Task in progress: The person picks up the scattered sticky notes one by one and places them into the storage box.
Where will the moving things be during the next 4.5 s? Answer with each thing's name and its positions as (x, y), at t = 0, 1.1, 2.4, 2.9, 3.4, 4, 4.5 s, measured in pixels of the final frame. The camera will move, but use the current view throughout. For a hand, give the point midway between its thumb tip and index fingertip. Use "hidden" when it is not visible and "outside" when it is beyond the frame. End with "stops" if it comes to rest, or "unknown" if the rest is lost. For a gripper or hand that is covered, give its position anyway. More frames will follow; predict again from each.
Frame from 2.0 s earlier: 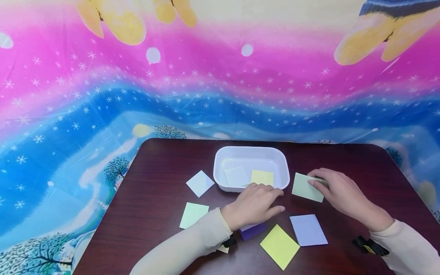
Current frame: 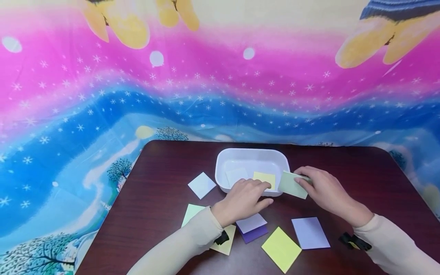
pale green sticky note pad: (294, 185) (286, 178) (276, 171) (272, 170) (269, 172) (266, 176) (265, 177)
left hand: (273, 195) (266, 188) (260, 184) (257, 181) stops
right hand: (298, 180) (289, 172) (279, 166) (273, 165) (271, 166) (267, 169) (268, 171)

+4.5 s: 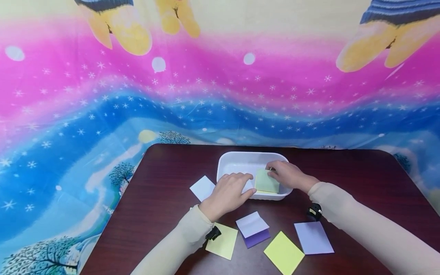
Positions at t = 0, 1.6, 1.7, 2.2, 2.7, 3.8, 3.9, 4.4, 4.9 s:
left hand: (256, 184) (256, 185) (256, 184) (255, 184) (255, 186) (252, 192) (251, 193) (248, 194) (243, 192)
right hand: (269, 175) (264, 171) (264, 170) (263, 174) (262, 178) (262, 191) (261, 192) (257, 197) (253, 201)

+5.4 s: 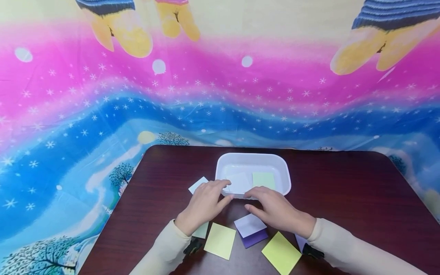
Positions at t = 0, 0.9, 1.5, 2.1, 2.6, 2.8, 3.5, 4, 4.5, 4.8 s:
left hand: (234, 190) (221, 187) (212, 185) (209, 185) (207, 185) (205, 184) (203, 189) (203, 189) (203, 184) (203, 185)
right hand: (246, 203) (238, 205) (233, 206) (229, 208) (226, 210) (225, 211) (223, 213) stops

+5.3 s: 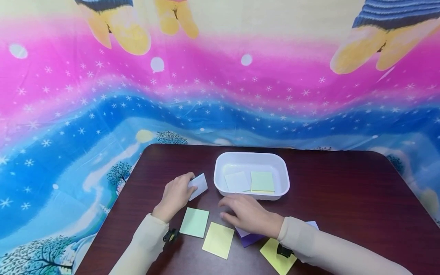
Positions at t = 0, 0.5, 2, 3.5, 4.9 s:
bluish white sticky note pad: (197, 187) (195, 186) (196, 180) (207, 174) (219, 175)
left hand: (198, 184) (196, 185) (196, 179) (208, 174) (219, 174)
right hand: (222, 212) (221, 207) (222, 200) (227, 197) (235, 192)

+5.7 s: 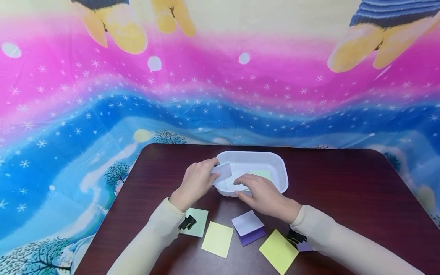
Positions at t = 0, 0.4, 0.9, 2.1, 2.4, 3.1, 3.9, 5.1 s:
bluish white sticky note pad: (221, 173) (223, 171) (226, 169) (235, 173) (236, 175) (238, 178) stops
left hand: (222, 171) (224, 169) (227, 167) (236, 171) (238, 172) (240, 174) (239, 175) (241, 169)

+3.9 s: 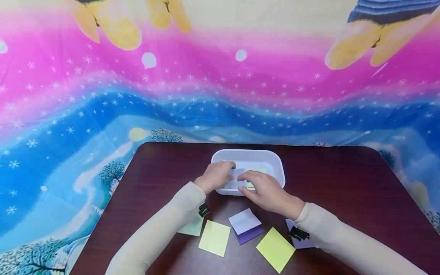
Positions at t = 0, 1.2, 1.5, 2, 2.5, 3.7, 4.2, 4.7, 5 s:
left hand: (237, 173) (238, 167) (238, 165) (240, 166) (243, 170) (253, 178) (257, 184) (260, 188) (261, 192)
right hand: (240, 185) (240, 184) (241, 184) (243, 183) (247, 183) (259, 184) (267, 185) (274, 190) (276, 192)

